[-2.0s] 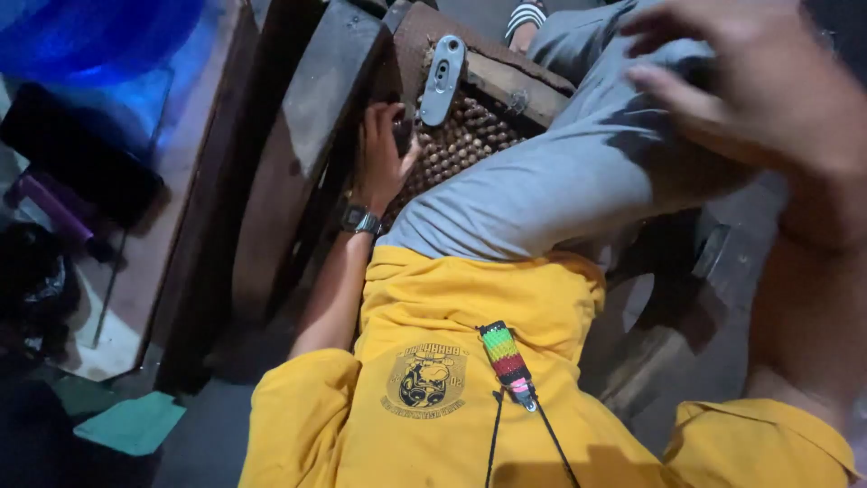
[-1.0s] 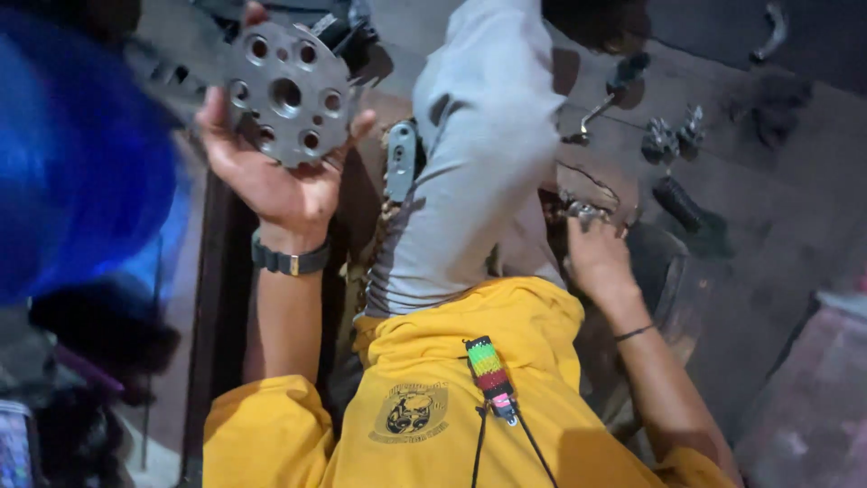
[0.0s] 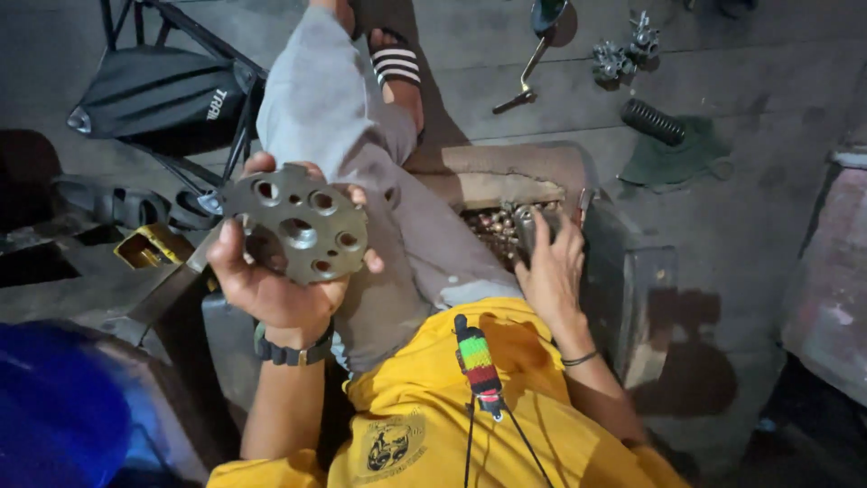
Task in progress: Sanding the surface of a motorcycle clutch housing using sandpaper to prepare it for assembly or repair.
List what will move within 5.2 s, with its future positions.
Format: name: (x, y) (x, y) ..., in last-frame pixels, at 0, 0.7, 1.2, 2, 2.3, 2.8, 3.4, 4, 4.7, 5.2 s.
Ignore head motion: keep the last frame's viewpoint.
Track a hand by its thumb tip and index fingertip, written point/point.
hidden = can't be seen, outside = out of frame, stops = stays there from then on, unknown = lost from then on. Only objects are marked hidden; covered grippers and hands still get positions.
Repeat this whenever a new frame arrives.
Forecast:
round metal clutch plate with holes: (294, 226) (376, 271) (369, 269) (372, 280) (384, 280) (398, 301) (331, 306) (278, 285) (257, 255) (293, 228)
red-handled brush: (583, 206) hidden hidden hidden hidden hidden (558, 185) (449, 355) (496, 198) (355, 227)
smartphone in gray case: (539, 233) (631, 260) (637, 203) (553, 202) (488, 247) stops
left hand: (232, 224)/(265, 155) (316, 268)/(361, 203) (307, 266)/(357, 201) (310, 275)/(366, 213) (305, 272)/(382, 209) (317, 266)/(373, 255) (255, 295)/(313, 246) (186, 288)/(235, 209) (168, 281)/(186, 169) (186, 225)/(246, 160)
right hand: (520, 264)/(537, 211) (668, 273)/(660, 271) (596, 210)/(669, 173) (532, 210)/(581, 178) (549, 186)/(576, 159) (566, 146)/(570, 162) (570, 163)/(576, 157) (472, 303)/(453, 290) (491, 259)/(475, 238) (413, 264)/(377, 236)

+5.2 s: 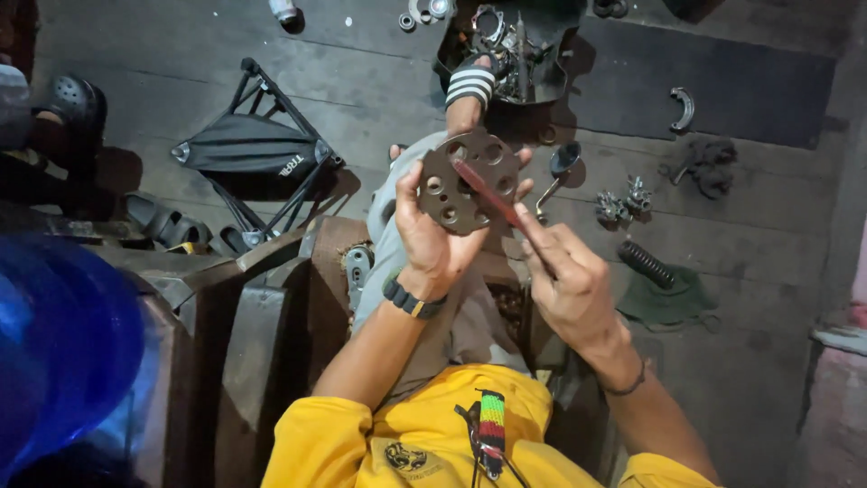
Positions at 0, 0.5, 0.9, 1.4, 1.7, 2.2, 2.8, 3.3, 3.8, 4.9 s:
round metal clutch plate with holes: (467, 183) (477, 192) (475, 198) (476, 203) (477, 204) (472, 209) (479, 241) (476, 322) (460, 400) (478, 432)
red-handled brush: (499, 203) (498, 215) (530, 195) (518, 209) (523, 207) (511, 223) (528, 243) (519, 327) (499, 390) (516, 423)
left hand: (414, 154)/(466, 132) (426, 172)/(471, 136) (425, 176)/(470, 144) (422, 179)/(471, 146) (428, 178)/(474, 148) (431, 184)/(468, 158) (431, 222)/(482, 178) (429, 301)/(483, 267) (419, 386)/(467, 358) (438, 416)/(486, 397)
right hand: (524, 245)/(516, 209) (522, 258)/(511, 223) (553, 238)/(545, 201) (528, 260)/(516, 227) (546, 248)/(539, 211) (537, 259)/(525, 223) (550, 279)/(542, 246) (536, 359)/(529, 335) (529, 422)/(515, 406) (536, 446)/(531, 438)

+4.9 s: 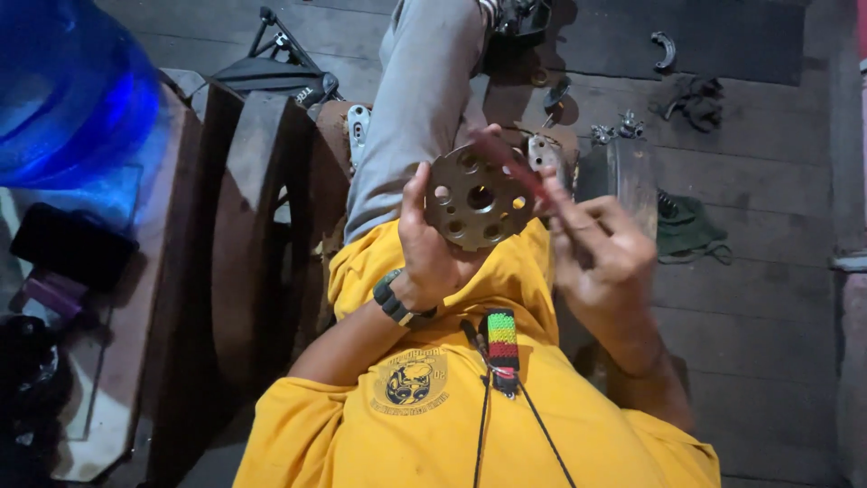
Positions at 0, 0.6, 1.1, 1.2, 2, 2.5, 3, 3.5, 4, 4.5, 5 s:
round metal clutch plate with holes: (480, 198) (464, 199) (463, 198) (463, 196) (461, 192) (466, 193) (465, 199) (470, 200) (473, 200) (467, 194) (481, 193)
red-handled brush: (530, 183) (509, 195) (504, 191) (495, 203) (498, 202) (495, 204) (503, 200) (507, 200) (510, 193) (506, 194) (513, 190)
left hand: (426, 165)/(487, 133) (411, 169)/(473, 131) (404, 167)/(459, 131) (403, 166)/(460, 131) (400, 165)/(457, 127) (404, 164)/(458, 127) (404, 159)/(459, 137) (408, 166)/(462, 133) (411, 169)/(463, 144) (406, 164)/(456, 152) (420, 165)/(458, 143)
right hand: (560, 234)/(550, 185) (543, 247)/(527, 203) (535, 234)/(522, 199) (521, 237)/(509, 205) (525, 235)/(510, 200) (519, 236)/(506, 202) (527, 233)/(514, 202) (531, 234)/(518, 200) (534, 232)/(523, 196) (529, 231)/(518, 192) (536, 227)/(523, 190)

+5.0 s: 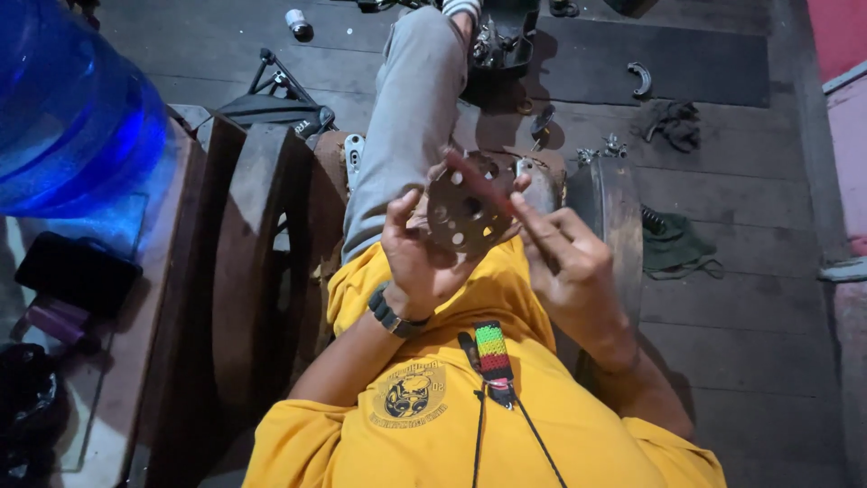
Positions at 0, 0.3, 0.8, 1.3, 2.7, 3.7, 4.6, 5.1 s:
round metal clutch plate with holes: (471, 205) (461, 207) (457, 206) (452, 194) (459, 201) stops
red-handled brush: (501, 201) (487, 210) (489, 202) (493, 201) (471, 216) (487, 206) (475, 216) (478, 216)
left hand: (412, 180)/(448, 158) (404, 176)/(447, 156) (403, 192)/(427, 177) (399, 186)/(442, 153) (411, 169)/(459, 168) (411, 180)/(460, 150) (406, 168)/(443, 166) (411, 174)/(459, 150)
right hand: (525, 236)/(511, 201) (509, 240)/(495, 206) (515, 235)/(499, 200) (517, 231)/(503, 198) (498, 245)/(483, 215) (509, 236)/(494, 207) (500, 244)/(484, 212) (502, 245)/(486, 214)

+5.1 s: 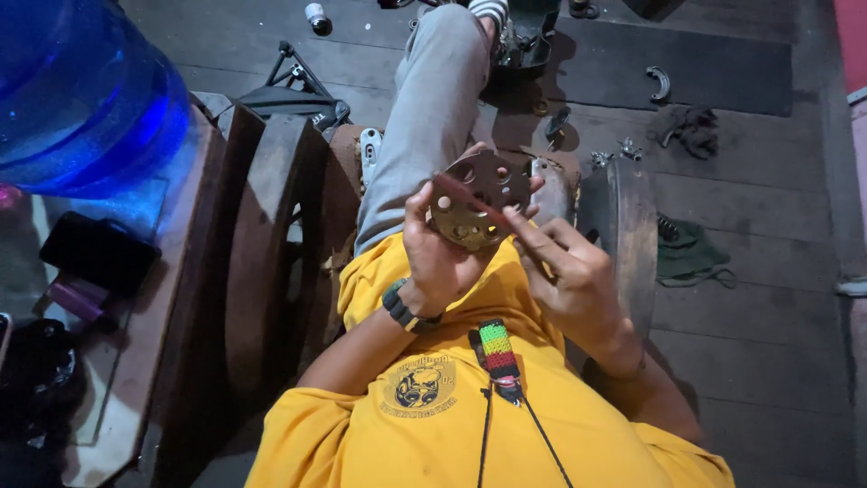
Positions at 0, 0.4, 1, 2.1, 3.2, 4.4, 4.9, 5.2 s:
red-handled brush: (494, 214) (507, 206) stops
left hand: (430, 170)/(479, 148) (425, 180)/(473, 145) (425, 169)/(471, 158) (423, 174)/(465, 161) (428, 171)/(472, 158) (438, 168)/(479, 160) (431, 168)/(469, 157) (426, 175)/(462, 166)
right hand: (518, 244)/(503, 212) (529, 236)/(516, 203) stops

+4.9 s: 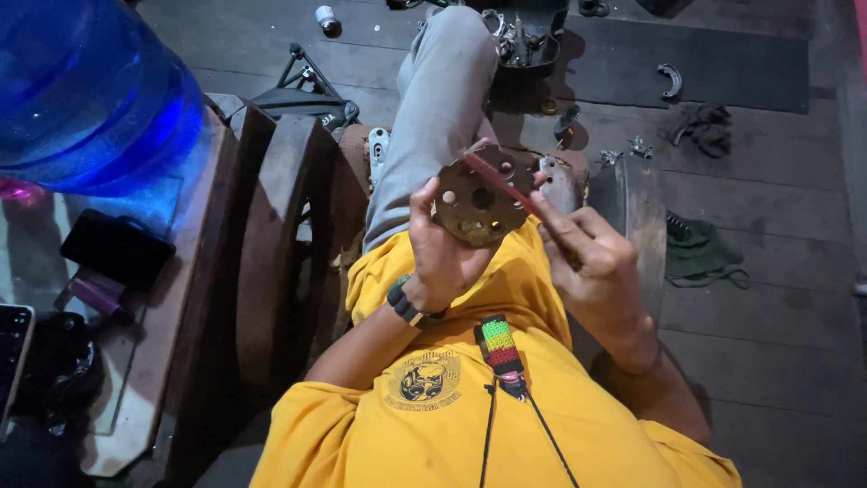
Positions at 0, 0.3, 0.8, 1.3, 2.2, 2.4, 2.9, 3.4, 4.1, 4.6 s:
red-handled brush: (520, 199) (514, 201) (516, 200) (499, 210) (516, 199) (512, 209) (498, 220) (497, 218) (519, 204) (516, 205)
right hand: (543, 231)/(531, 198) (538, 236)/(526, 200) (538, 230)/(525, 198) (524, 243)/(513, 210) (544, 231)/(529, 200) (538, 243)/(523, 211) (521, 249)/(506, 222) (522, 246)/(506, 217) (543, 237)/(528, 206) (543, 234)/(529, 205)

